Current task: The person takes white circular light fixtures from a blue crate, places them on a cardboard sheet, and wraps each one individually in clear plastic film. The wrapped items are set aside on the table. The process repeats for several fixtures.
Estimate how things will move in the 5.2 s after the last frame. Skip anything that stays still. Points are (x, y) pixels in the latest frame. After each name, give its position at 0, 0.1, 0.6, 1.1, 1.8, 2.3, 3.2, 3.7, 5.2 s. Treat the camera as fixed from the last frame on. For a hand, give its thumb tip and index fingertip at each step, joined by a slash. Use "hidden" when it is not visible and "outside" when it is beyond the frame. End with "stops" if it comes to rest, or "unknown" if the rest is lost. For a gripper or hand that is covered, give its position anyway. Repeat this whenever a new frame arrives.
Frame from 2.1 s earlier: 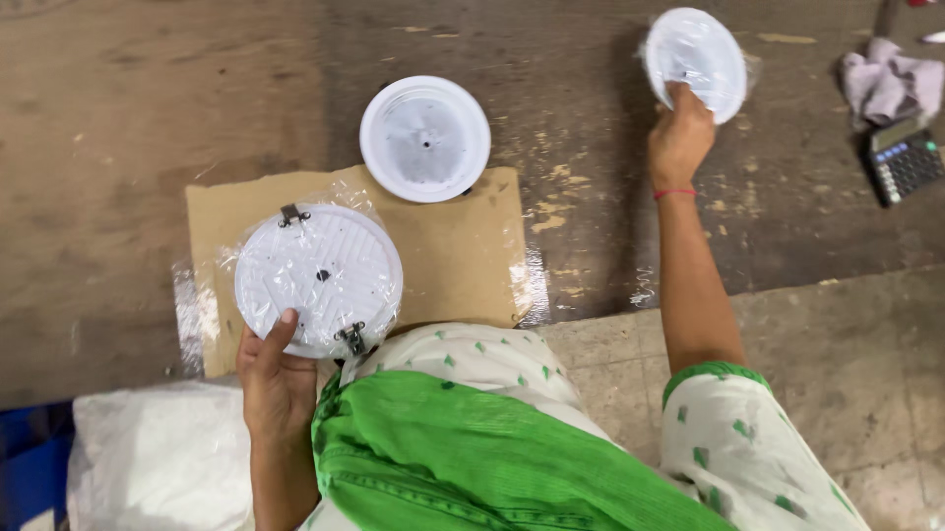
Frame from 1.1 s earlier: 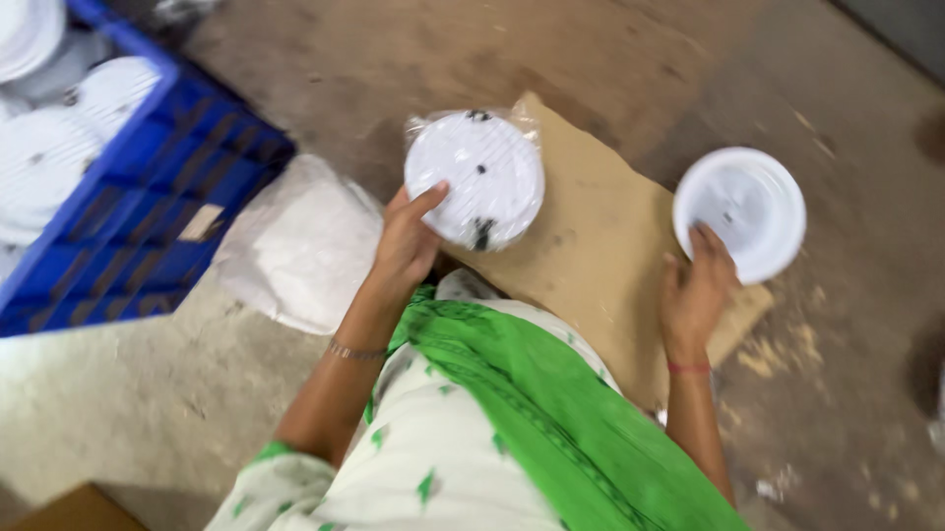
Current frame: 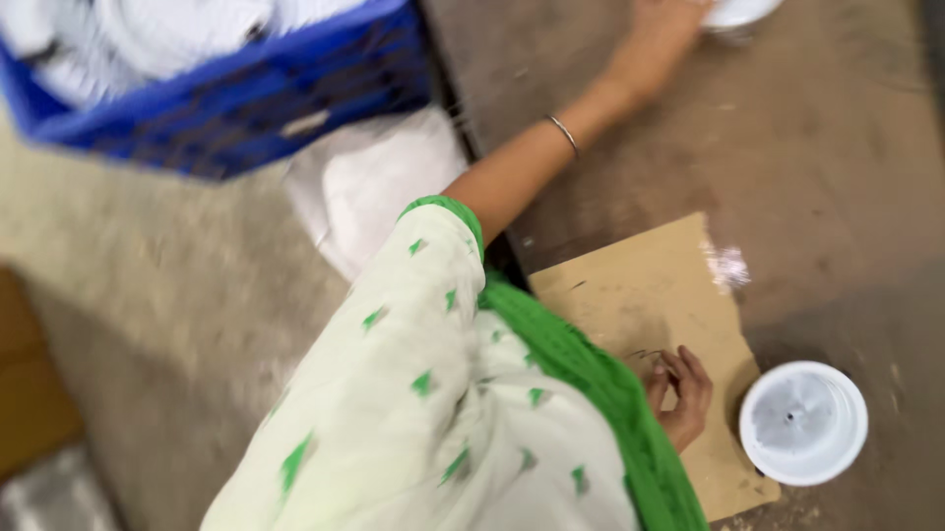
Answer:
white round light fixture in clear plastic: (738, 9) (706, 29) stops
white round light fixture: (802, 423) (802, 423) (802, 423) (802, 423) (802, 423) (802, 423) (802, 423) (802, 423) (835, 463)
clear plastic bag: hidden hidden hidden hidden (646, 309) (660, 203) (717, 320) (679, 321) (594, 281)
left hand: (678, 50)/(714, 6) (634, 96)/(664, 50) (376, 221)/(369, 209) (361, 170)/(345, 156) (681, 203)/(729, 161) (693, 215)/(716, 191) (646, 360)/(655, 357) (647, 216)/(646, 223) (620, 355)/(669, 314)
right hand: (665, 366)/(670, 354) (661, 362)/(666, 349) (609, 335)/(608, 323) (599, 331)/(596, 318) (744, 245)/(724, 213) (754, 300)/(740, 283) (713, 303)/(814, 279) (644, 322)/(754, 275) (813, 503)/(824, 498)

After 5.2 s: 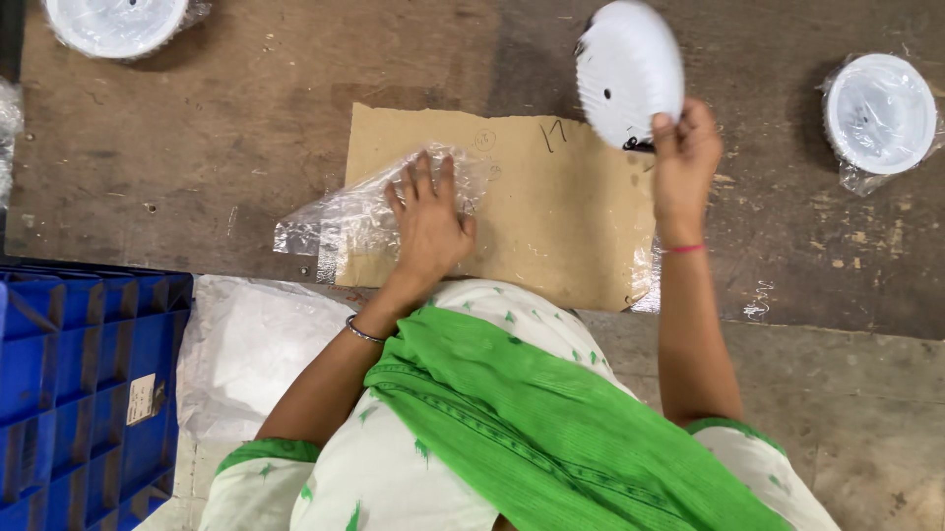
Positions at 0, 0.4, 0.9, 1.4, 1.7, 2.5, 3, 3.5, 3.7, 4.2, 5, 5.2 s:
white round light fixture: (629, 77) (578, 132) (490, 169) (459, 201) (439, 190) (439, 162) (430, 163) (427, 156) (424, 153) (456, 245) stops
clear plastic bag: (381, 209) (356, 216) (331, 225) (334, 215) (375, 171) (422, 158) (450, 157) (454, 149) (447, 143) (461, 186) stops
left hand: (465, 217)/(442, 157) (407, 160)/(410, 150) (374, 156)/(378, 161) (433, 160)/(428, 139) (504, 169)/(498, 140) (544, 197)/(551, 161) (464, 244)/(441, 153) (478, 201)/(494, 179) (451, 184)/(465, 159) (388, 157)/(414, 156) (429, 185)/(410, 133) (453, 182)/(451, 173)
right hand: (657, 115)/(657, 102) (649, 135)/(635, 129) (568, 154)/(550, 148) (527, 186)/(513, 183) (515, 191)/(501, 181) (537, 168)/(507, 152) (489, 145)/(494, 134) (573, 173)/(582, 142) (588, 166)/(593, 141) (510, 179)/(492, 168) (494, 190)/(469, 175) (499, 193)/(476, 180)

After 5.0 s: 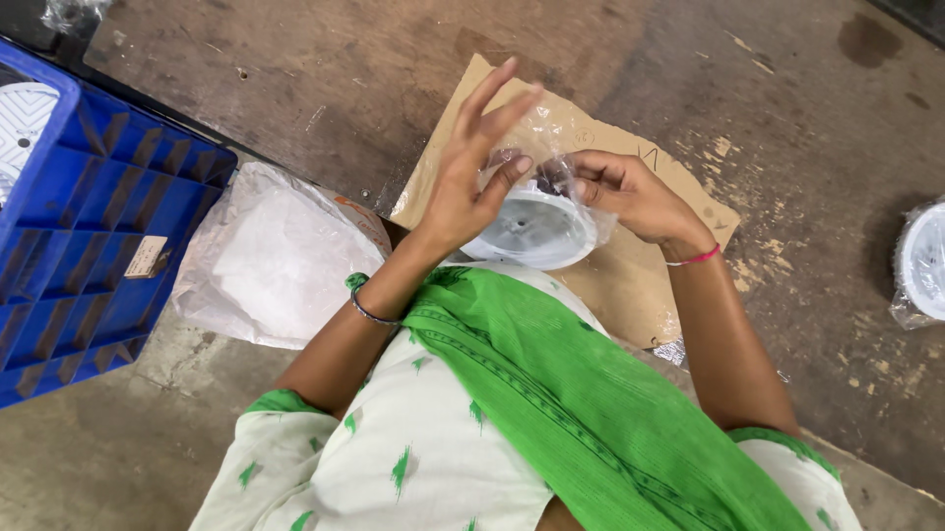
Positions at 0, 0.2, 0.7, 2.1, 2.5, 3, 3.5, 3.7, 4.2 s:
white round light fixture: (524, 227) (524, 228) (532, 229) (569, 250) (560, 249) (564, 252) (568, 246) (568, 244) (550, 240)
clear plastic bag: (539, 177) (541, 181) (542, 189) (577, 228) (569, 224) (572, 236) (575, 229) (573, 229) (551, 225)
left hand: (524, 162)/(530, 105) (545, 167)/(547, 159) (555, 178)/(551, 170) (578, 257)/(576, 214) (575, 209)/(572, 181) (552, 224)/(582, 212) (559, 234)/(574, 205) (559, 223)/(567, 202) (556, 194)/(547, 179)
right hand: (572, 191)/(551, 168) (574, 196)/(554, 176) (564, 214)/(554, 171) (584, 211)/(569, 188) (583, 217)/(570, 188) (577, 216)/(568, 199) (579, 206)/(568, 192) (585, 210)/(565, 196) (575, 199)/(563, 166)

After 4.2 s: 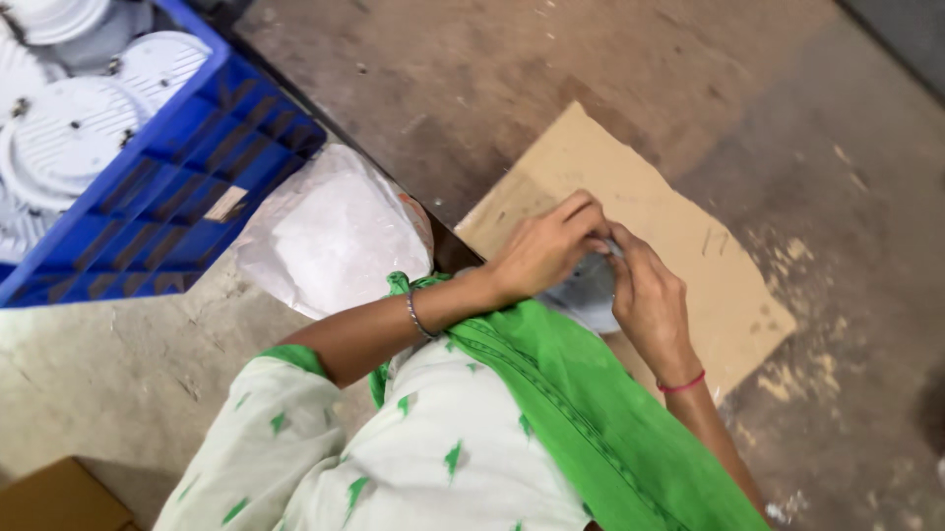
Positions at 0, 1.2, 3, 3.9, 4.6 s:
white round light fixture: (585, 289) outside outside stops
clear plastic bag: (589, 276) outside outside stops
white round light fixture: (77, 130) (77, 130) (77, 130) (81, 110) (12, 39)
white round light fixture: hidden hidden hidden (42, 157) (14, 118)
left hand: (602, 248)/(597, 231) outside unknown
right hand: (619, 257)/(615, 224) (574, 238)/(579, 210) (595, 220)/(601, 202) (587, 226)/(588, 206) (581, 226)/(583, 206)

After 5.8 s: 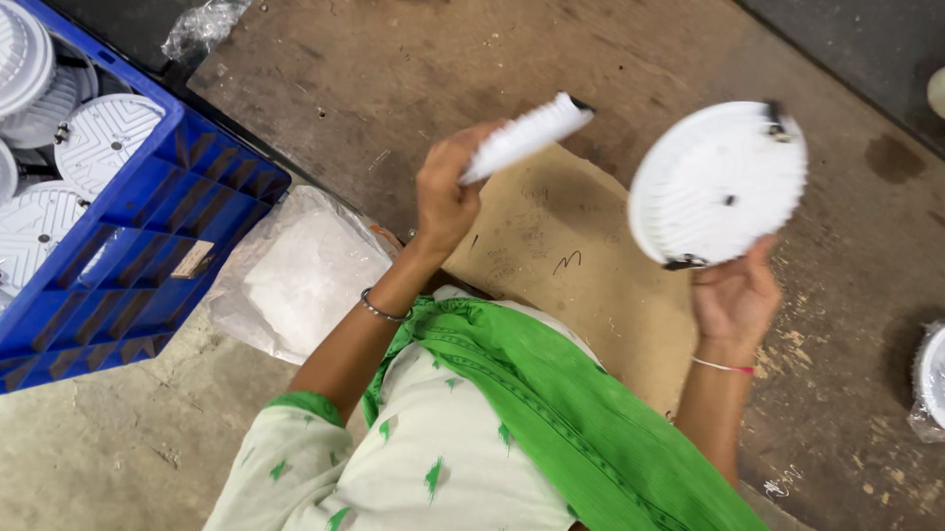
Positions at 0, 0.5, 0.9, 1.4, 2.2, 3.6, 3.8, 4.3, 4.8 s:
white round light fixture: (719, 186) (734, 209) (701, 191) (708, 194) (695, 209) stops
white round light fixture: (524, 139) (537, 180) (572, 170) (576, 179) stops
clear plastic bag: hidden hidden hidden hidden (289, 204) (498, 209) (490, 211) (481, 233) (455, 175)
left hand: (487, 162)/(497, 131) (514, 195)/(543, 182) (550, 163)/(535, 140) (352, 229)/(335, 214) (235, 203)/(192, 165) (435, 160)/(448, 125) (435, 142)/(439, 123) (411, 134)/(410, 127) (499, 278)/(498, 184)
right hand: (761, 242)/(748, 214) (785, 259)/(786, 229) (680, 237)/(685, 214) (674, 248)/(674, 226) (549, 227)/(546, 202) (603, 222)/(596, 220) (616, 228)/(592, 213) (522, 302)/(538, 200) (498, 246)/(502, 201)

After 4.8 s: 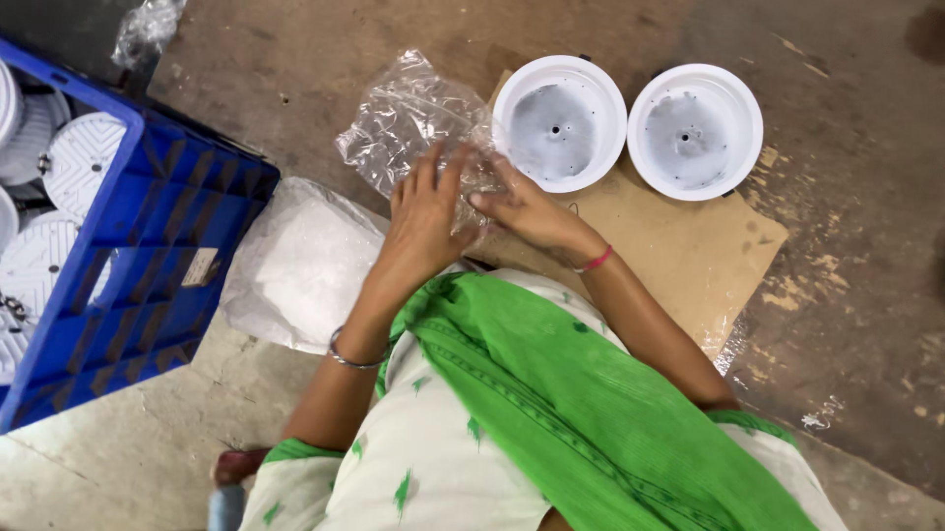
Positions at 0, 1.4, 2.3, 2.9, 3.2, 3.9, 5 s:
white round light fixture: (558, 124) (558, 185) (531, 148) (522, 152) (520, 149) (533, 234) (540, 255)
clear plastic bag: (421, 136) (449, 118) (518, 140) (541, 162) (539, 158) (549, 187) (544, 215)
left hand: (484, 237)/(465, 138) (562, 141)/(552, 100) (606, 218)/(620, 178) (545, 241)/(551, 144) (542, 234)/(578, 188) (517, 160)/(521, 149) (546, 198)/(528, 136)
right hand: (478, 204)/(480, 156) (613, 217)/(606, 195) (604, 184)/(594, 162) (600, 253)/(623, 200) (621, 253)/(634, 229) (601, 187)/(582, 176) (572, 241)/(562, 210)

